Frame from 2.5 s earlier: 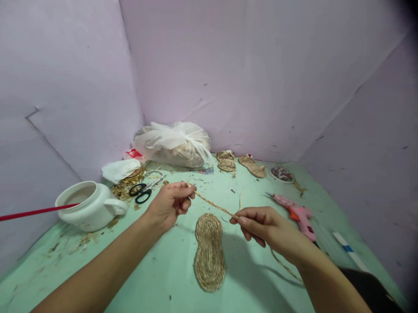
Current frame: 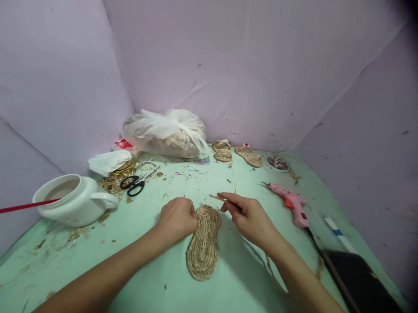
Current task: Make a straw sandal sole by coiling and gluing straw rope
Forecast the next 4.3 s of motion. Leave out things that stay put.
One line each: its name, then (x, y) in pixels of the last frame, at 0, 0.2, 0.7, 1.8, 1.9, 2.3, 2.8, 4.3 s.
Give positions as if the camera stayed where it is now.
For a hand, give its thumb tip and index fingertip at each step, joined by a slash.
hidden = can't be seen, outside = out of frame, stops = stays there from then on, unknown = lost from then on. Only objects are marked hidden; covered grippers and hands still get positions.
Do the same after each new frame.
braided straw rope: (223, 200) (222, 201) (223, 201) (220, 205) (220, 205) (217, 209) stops
left hand: (195, 216)/(193, 222) (195, 213)/(196, 217) (207, 205)/(208, 199) (205, 195)/(205, 201) (206, 197)/(206, 201) (202, 204)/(203, 208) (200, 193)/(201, 198) (206, 199)/(209, 197)
right hand: (228, 205)/(216, 197) (227, 205)/(216, 200) (227, 203)/(218, 198) (219, 204)/(218, 208) (219, 203)/(217, 207) (216, 208)/(214, 214) (215, 210)/(216, 217) (214, 213)/(218, 221)

